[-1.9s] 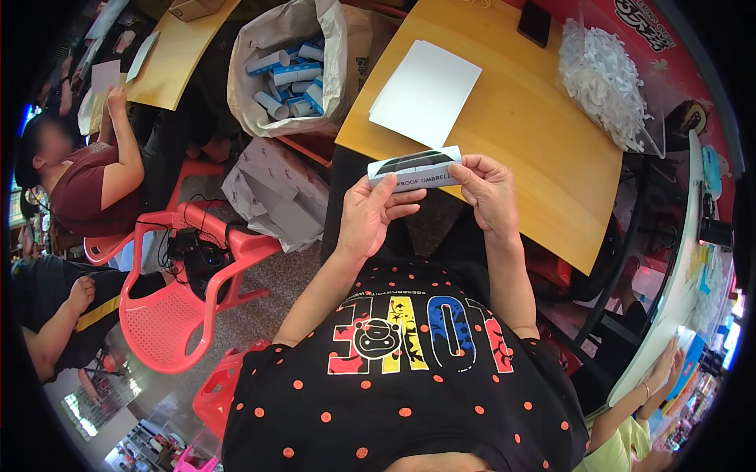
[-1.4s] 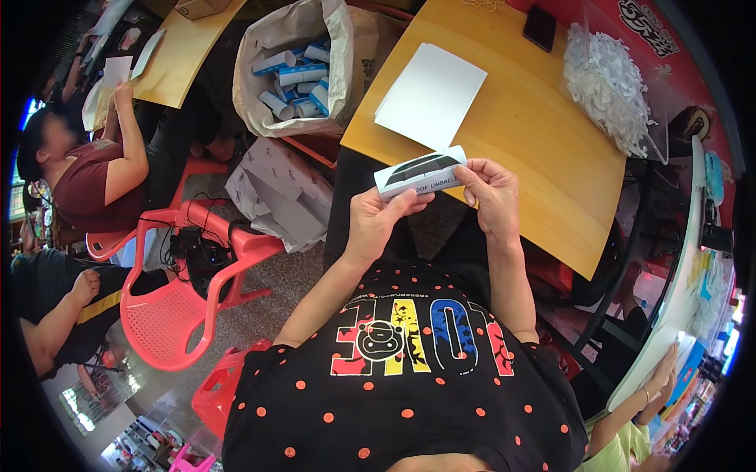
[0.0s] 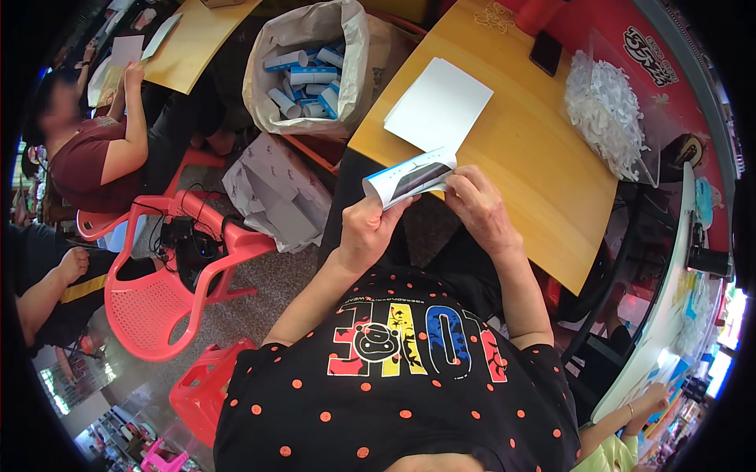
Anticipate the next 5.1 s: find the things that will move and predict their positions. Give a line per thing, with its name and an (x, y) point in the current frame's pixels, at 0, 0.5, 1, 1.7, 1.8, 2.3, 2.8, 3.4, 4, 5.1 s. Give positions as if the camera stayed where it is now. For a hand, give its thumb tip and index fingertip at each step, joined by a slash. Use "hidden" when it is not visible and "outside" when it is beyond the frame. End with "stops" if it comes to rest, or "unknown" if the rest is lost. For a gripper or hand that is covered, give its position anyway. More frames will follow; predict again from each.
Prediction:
right hand: (452, 192)/(453, 186) (449, 192)/(452, 187) (461, 180)/(463, 178) (453, 191)/(457, 189) (449, 193)/(454, 185) (449, 196)/(454, 193) (452, 191)/(455, 187) (450, 195)/(454, 192) (453, 192)/(453, 194) (446, 210)/(453, 187)

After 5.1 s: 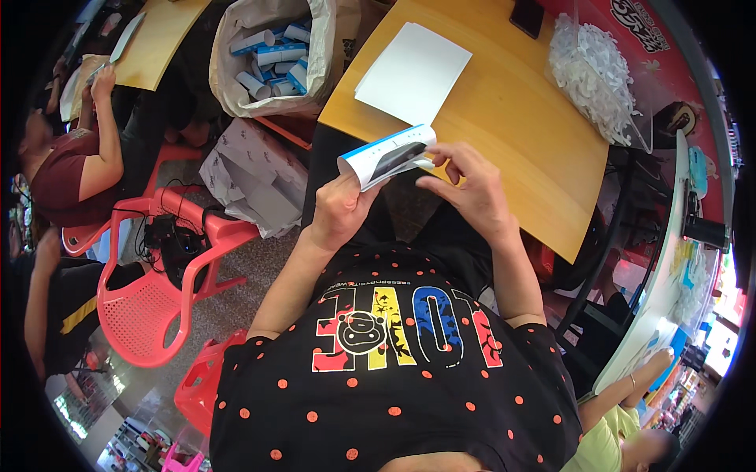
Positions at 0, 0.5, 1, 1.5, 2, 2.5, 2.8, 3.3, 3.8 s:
printed paper umbrella sleeve: (387, 157) (386, 153) (383, 143) (395, 142) (398, 148) (401, 148) (402, 154) (311, 144) hidden
white adhesive backing strip: hidden (384, 256) (598, 76) hidden hidden hidden hidden hidden hidden
left hand: (383, 176)/(384, 161) (381, 173)/(384, 158) (357, 148)/(371, 143) (373, 147)/(386, 142) (380, 155)/(389, 151) (391, 154)/(391, 152) (368, 155)/(381, 161) (279, 159)/(280, 167) (300, 69)/(292, 67)
right hand: (427, 181)/(434, 157) (423, 267)/(421, 259) (597, 83)/(599, 78) (445, 142)/(448, 145) (420, 154)/(418, 143) (430, 149)/(421, 144) (442, 154)/(437, 169) (442, 158)/(427, 162) (445, 157)/(447, 142)

